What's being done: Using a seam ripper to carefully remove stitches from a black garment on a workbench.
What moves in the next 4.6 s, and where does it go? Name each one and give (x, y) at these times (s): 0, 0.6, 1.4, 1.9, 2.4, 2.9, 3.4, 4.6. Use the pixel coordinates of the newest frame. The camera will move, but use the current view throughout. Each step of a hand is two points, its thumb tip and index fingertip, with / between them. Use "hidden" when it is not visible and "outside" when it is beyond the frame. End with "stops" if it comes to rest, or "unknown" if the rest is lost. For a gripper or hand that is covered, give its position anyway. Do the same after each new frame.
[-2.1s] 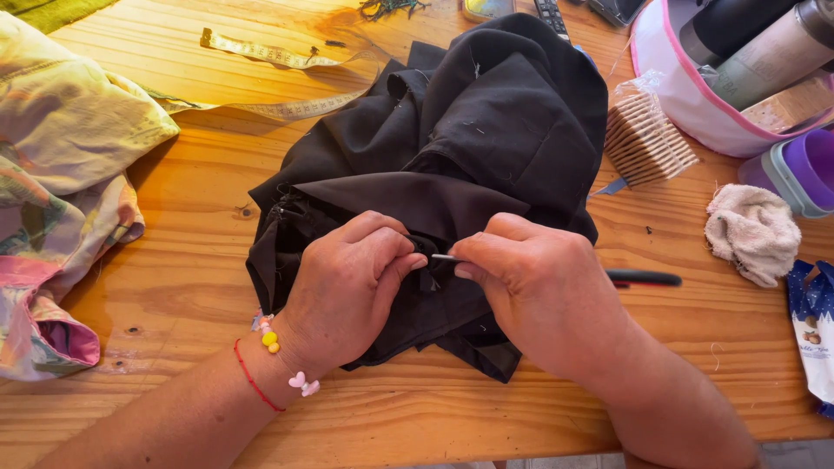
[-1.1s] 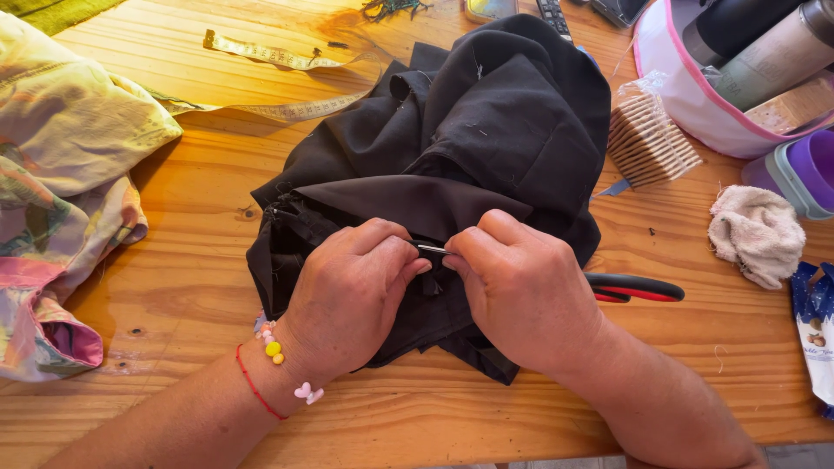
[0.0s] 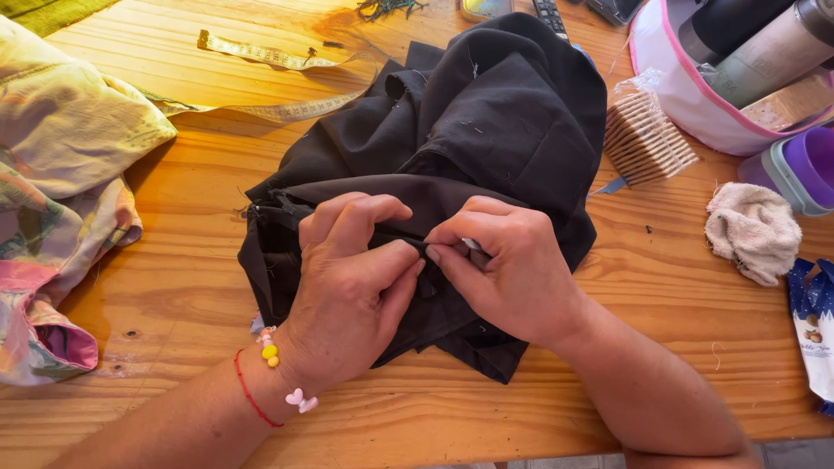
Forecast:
scissors with red and black handles: (477, 255) (459, 253) (536, 265) (588, 274) (581, 277) (571, 271) (568, 269) (483, 224)
left hand: (414, 257)/(409, 274) (407, 252)/(391, 258) (409, 244)/(398, 253) (408, 248)/(398, 257) (409, 249)/(396, 258) (409, 248)/(398, 255) (408, 246)/(396, 257) (408, 263)/(406, 254)
right hand: (433, 246)/(433, 251) (429, 249)/(425, 254) (477, 241)/(467, 150) (450, 248)/(457, 259) (448, 242)/(460, 258) (451, 238)/(437, 235) (456, 233)/(437, 238) (452, 222)/(444, 222)

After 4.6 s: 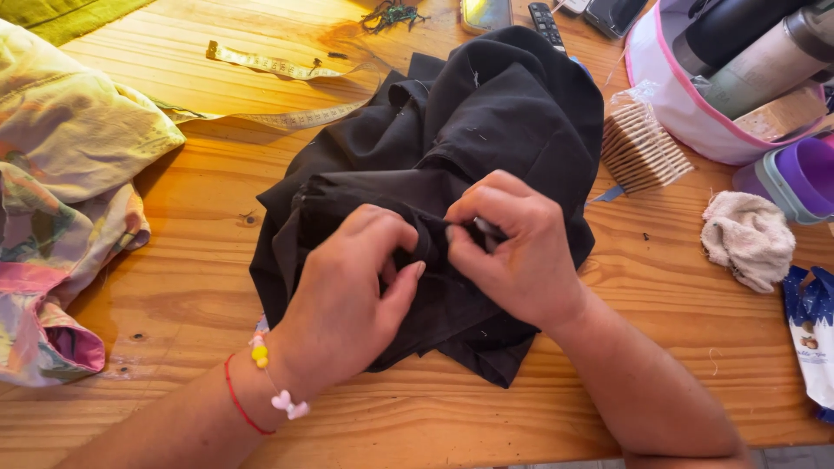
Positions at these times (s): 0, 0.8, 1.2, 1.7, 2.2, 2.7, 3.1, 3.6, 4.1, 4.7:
scissors with red and black handles: (487, 229) (468, 256) (543, 264) (584, 232) (543, 246) (559, 237) (565, 231) (573, 222) (582, 213) (550, 228)
left hand: (414, 267)/(413, 258) (417, 259)/(403, 266) (406, 251)/(393, 268) (405, 265)/(382, 284) (412, 244)/(395, 223) (415, 250)/(414, 265) (397, 246)/(384, 265) (368, 246)/(397, 218) (401, 246)/(402, 253) (415, 264)/(404, 270)
right hand: (457, 228)/(450, 227) (449, 249)/(432, 250) (412, 256)/(435, 256) (479, 203)/(490, 217) (460, 255)/(426, 252) (430, 238)/(435, 245) (484, 194)/(485, 206) (461, 222)/(440, 225) (449, 215)/(449, 215) (424, 265)/(457, 269)

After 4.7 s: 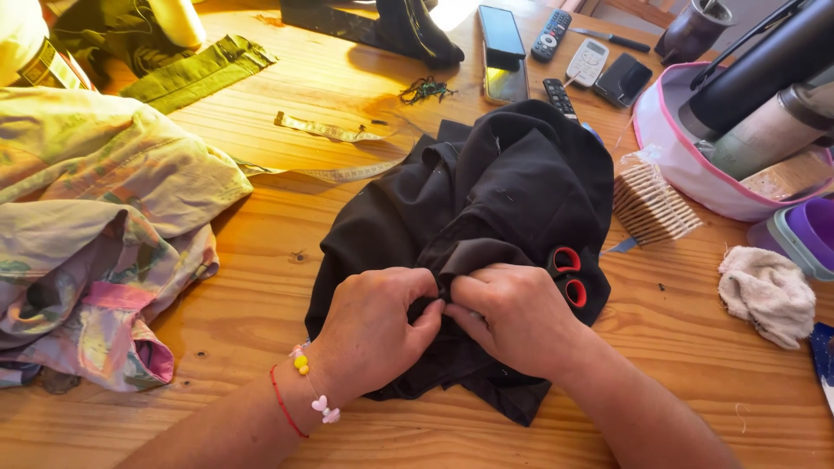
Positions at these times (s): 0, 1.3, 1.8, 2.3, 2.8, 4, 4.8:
black garment: (469, 241) (473, 249) (470, 258) stops
scissors with red and black handles: (560, 276) (565, 286) (529, 297) (549, 278) (551, 282) (559, 313) (562, 312)
left hand: (438, 305)/(428, 310) (450, 341)/(424, 354) (455, 420)/(402, 409) (437, 332)/(438, 361) (434, 328)/(436, 362) (450, 344)/(427, 361) (451, 351)/(426, 360)
right hand: (446, 306)/(476, 311) (447, 341)/(484, 345) (456, 392)/(498, 408) (460, 339)/(474, 332) (464, 334)/(479, 334) (439, 364)/(497, 356) (451, 338)/(491, 356)

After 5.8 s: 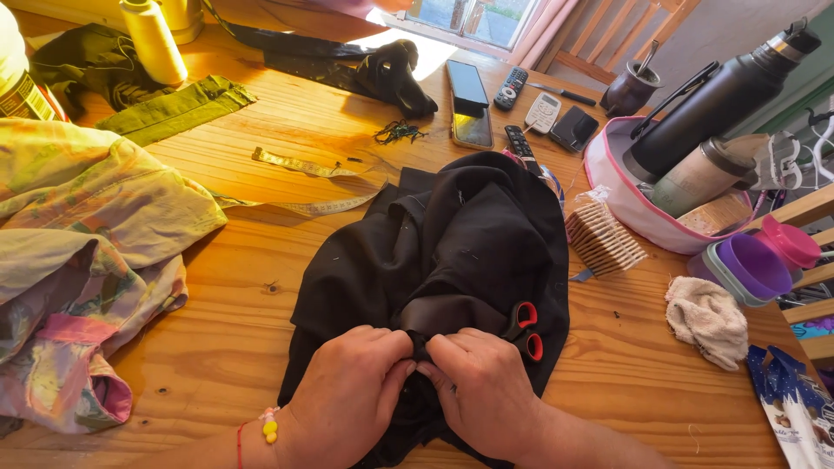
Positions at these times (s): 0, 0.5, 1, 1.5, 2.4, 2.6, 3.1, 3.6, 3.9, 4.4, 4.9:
black garment: (439, 287) (434, 288) (433, 290) (431, 292) (418, 279) (419, 273) (418, 282) stops
scissors with red and black handles: (520, 334) (507, 325) (507, 319) (508, 313) (509, 298) (502, 300) (519, 301) (535, 336) (540, 337) (547, 336) (547, 337)
left hand: (408, 363)/(393, 376) (429, 420)/(383, 417) unknown
right hand: (423, 357)/(458, 379) (419, 417)/(464, 417) unknown

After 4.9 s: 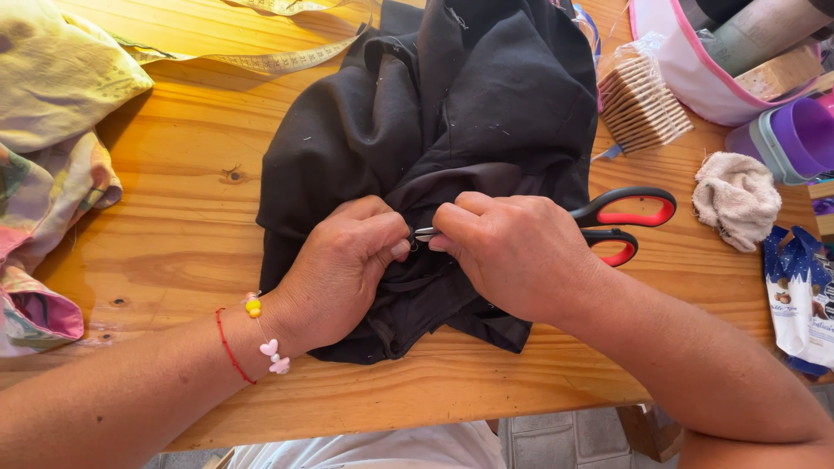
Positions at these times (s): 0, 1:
black garment: (427, 159) (434, 140)
right hand: (434, 233)/(469, 240) (422, 235)/(410, 182)

